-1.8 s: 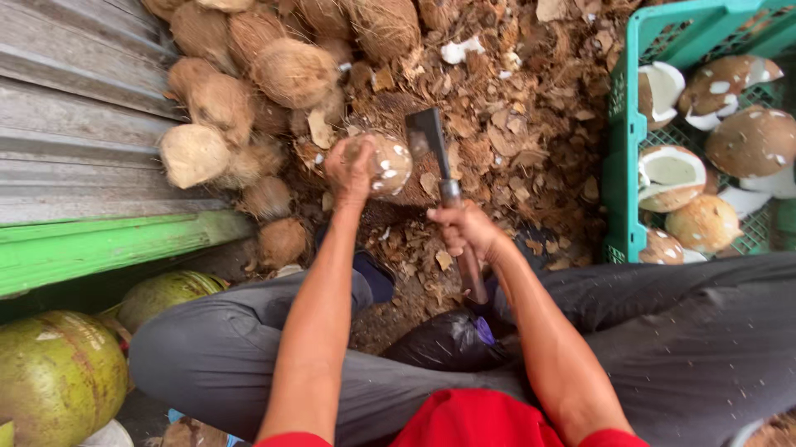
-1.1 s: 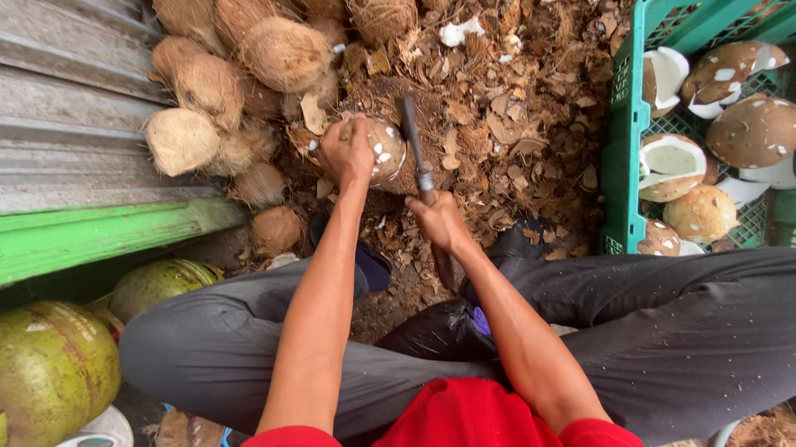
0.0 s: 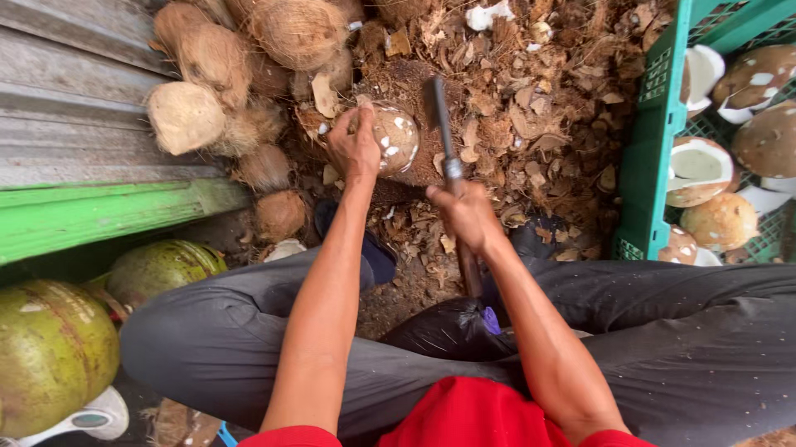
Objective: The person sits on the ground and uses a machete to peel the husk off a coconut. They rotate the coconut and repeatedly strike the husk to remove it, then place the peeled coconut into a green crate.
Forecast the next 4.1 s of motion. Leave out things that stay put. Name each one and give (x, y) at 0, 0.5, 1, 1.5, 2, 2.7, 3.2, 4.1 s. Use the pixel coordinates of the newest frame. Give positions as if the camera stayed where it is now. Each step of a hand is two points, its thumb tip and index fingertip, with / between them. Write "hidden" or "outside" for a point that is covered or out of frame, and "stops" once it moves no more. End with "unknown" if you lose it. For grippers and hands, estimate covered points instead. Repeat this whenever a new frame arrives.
partly shelled brown coconut with white patches: (382, 140) (380, 141) (394, 144) (402, 145) (405, 144) (399, 145) (411, 144) (404, 139)
machete with wooden handle: (451, 168) (452, 173) (457, 182) (457, 182) (490, 168) (472, 181) (496, 162) (483, 163)
left hand: (366, 108)/(364, 115) (363, 109)/(371, 125) (371, 106)/(376, 133) (386, 99)/(396, 114) (383, 106)/(391, 128) (393, 105)/(385, 122) (404, 103)/(409, 121) (390, 100)/(395, 113)
right hand: (435, 195)/(449, 212) (437, 199)/(446, 214) (452, 197)/(455, 208) (462, 196)/(466, 211) (473, 183)/(483, 203) (451, 197)/(463, 211) (480, 178)/(489, 196) (463, 184)/(475, 201)

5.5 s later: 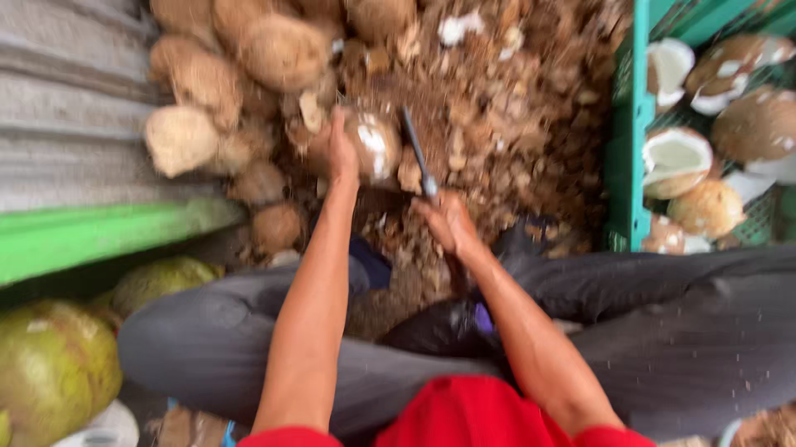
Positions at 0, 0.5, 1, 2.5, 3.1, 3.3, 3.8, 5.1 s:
partly shelled brown coconut with white patches: (366, 147) (377, 143) (378, 144) (387, 147) (378, 144) stops
machete with wooden handle: (429, 185) (448, 166) (470, 153) (452, 167) (430, 178) (443, 164) (459, 154) (471, 150)
left hand: (341, 102)/(349, 140) (369, 114)/(364, 129) (370, 122)/(363, 127) (405, 130)/(367, 100) (371, 111)/(363, 124) (373, 114)/(362, 121) (372, 109)/(363, 115) (389, 122)/(355, 114)
right hand: (418, 199)/(432, 210) (428, 176)/(434, 194) (441, 168)/(448, 189) (438, 192)/(451, 202) (421, 194)/(434, 210) (429, 182)/(439, 198) (442, 175)/(453, 189) (449, 169)/(458, 183)

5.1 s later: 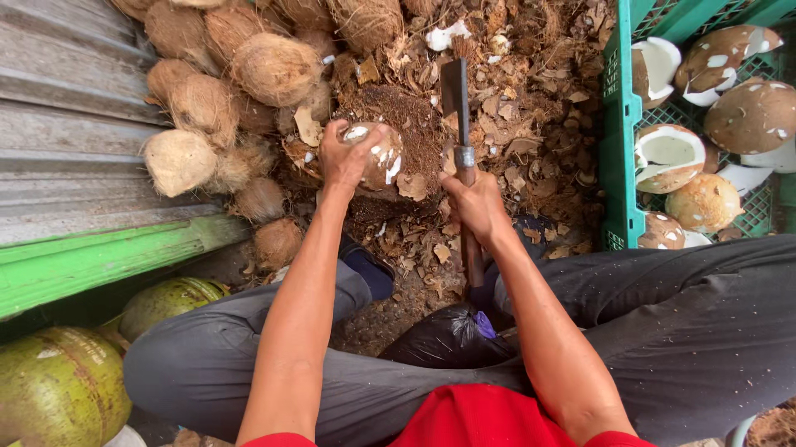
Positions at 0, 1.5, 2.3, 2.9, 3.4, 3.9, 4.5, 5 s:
partly shelled brown coconut with white patches: (371, 156) (374, 146) (371, 158) (370, 169) (375, 164) (388, 170) stops
machete with wooden handle: (464, 156) (435, 167) (437, 177) (441, 183) (447, 179) (454, 195) (458, 187) (450, 191)
left hand: (381, 134)/(348, 127) (365, 121)/(352, 118) (357, 135)/(345, 128) (402, 177)/(372, 130) (381, 141)/(359, 129) (375, 128)/(378, 131) (381, 132)/(391, 139) (382, 133)/(389, 137)
right hand: (444, 177)/(453, 190) (421, 185)/(436, 203) (421, 191)/(429, 208) (427, 198)/(439, 202) (434, 198)/(443, 206) (439, 208)/(450, 225) (438, 197)/(442, 214) (440, 201)/(441, 215)

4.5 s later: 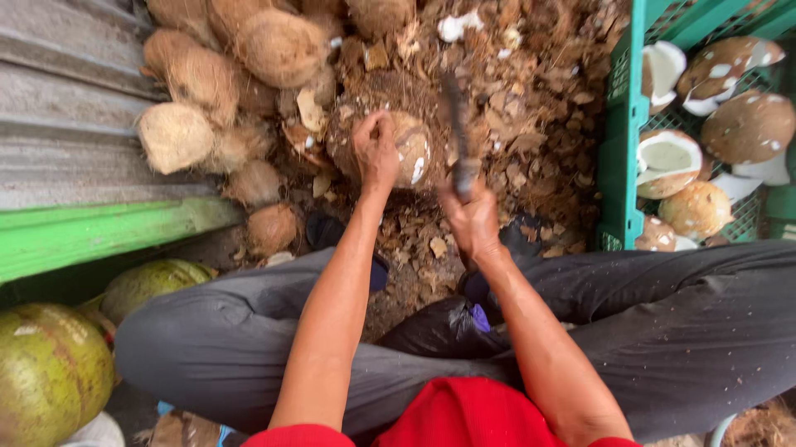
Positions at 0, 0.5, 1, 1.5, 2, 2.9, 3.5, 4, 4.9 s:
partly shelled brown coconut with white patches: (394, 150) (394, 150) (380, 158) (383, 158) (384, 158) (374, 146) (375, 142) (376, 143) (373, 154)
machete with wooden handle: (464, 173) (453, 178) (438, 187) (436, 187) (441, 187) (440, 174) (445, 159) (439, 162) (446, 171)
left hand: (387, 115)/(397, 123) (388, 116)/(394, 122) (378, 123)/(363, 124) (370, 127)/(361, 132) (374, 138)/(363, 137) (366, 107)/(371, 124) (368, 107)/(366, 116) (372, 102)/(380, 114) (379, 128)/(367, 129)
right hand: (444, 181)/(446, 199) (443, 188)/(443, 202) (421, 204)/(432, 220) (418, 199)/(437, 219) (432, 208)/(446, 218) (423, 184)/(436, 206) (427, 176)/(442, 195) (425, 185)/(439, 202) (428, 191)/(445, 204)

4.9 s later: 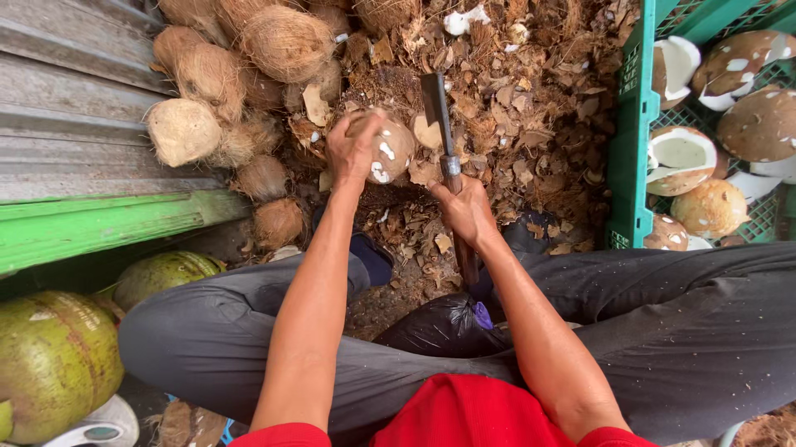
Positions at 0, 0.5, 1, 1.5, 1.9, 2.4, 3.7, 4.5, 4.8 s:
partly shelled brown coconut with white patches: (377, 148) (380, 156) (383, 157) (383, 156) (377, 156) (394, 153) (386, 153) (393, 154) (392, 157)
machete with wooden handle: (450, 165) (443, 171) (458, 170) (438, 189) (530, 146) (462, 180) (474, 175) (463, 186) (450, 186)
left hand: (383, 121)/(371, 122) (379, 120)/(350, 124) (397, 135)/(379, 128) (391, 124)/(340, 112) (388, 147)/(357, 110) (394, 114)/(381, 122) (378, 120)/(366, 125) (381, 128)/(378, 129) (383, 130)/(370, 123)
right hand: (432, 185)/(448, 199) (430, 189)/(441, 208) (442, 198)/(454, 208) (424, 209)/(441, 220) (505, 161)/(508, 173) (446, 203)/(454, 203) (454, 197)/(467, 218) (442, 200)/(449, 214) (436, 199)/(449, 216)

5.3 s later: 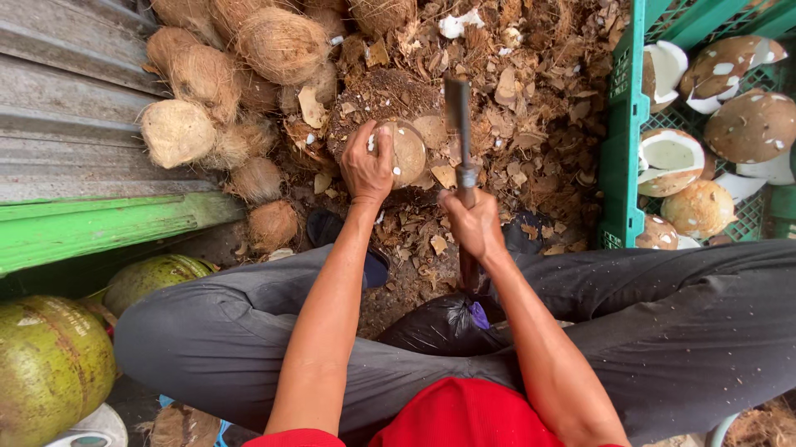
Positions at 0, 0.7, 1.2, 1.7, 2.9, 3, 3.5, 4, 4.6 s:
machete with wooden handle: (466, 175) (455, 177) (450, 191) (446, 189) (460, 170) (463, 169) (433, 188) (438, 182) (458, 178)
left hand: (382, 132)/(372, 121) (397, 133)/(373, 108) (393, 122)/(379, 135) (395, 127)/(344, 123) (380, 132)/(363, 122) (381, 131)/(363, 120) (382, 135)/(365, 125) (376, 133)/(361, 123) (381, 112)/(391, 128)
right hand: (447, 194)/(455, 210) (438, 198)/(455, 215) (442, 214)/(443, 223) (442, 211)/(448, 223) (439, 189)/(446, 199) (439, 189)/(442, 195) (423, 192)/(434, 209) (425, 201)/(443, 214) (440, 191)/(459, 211)

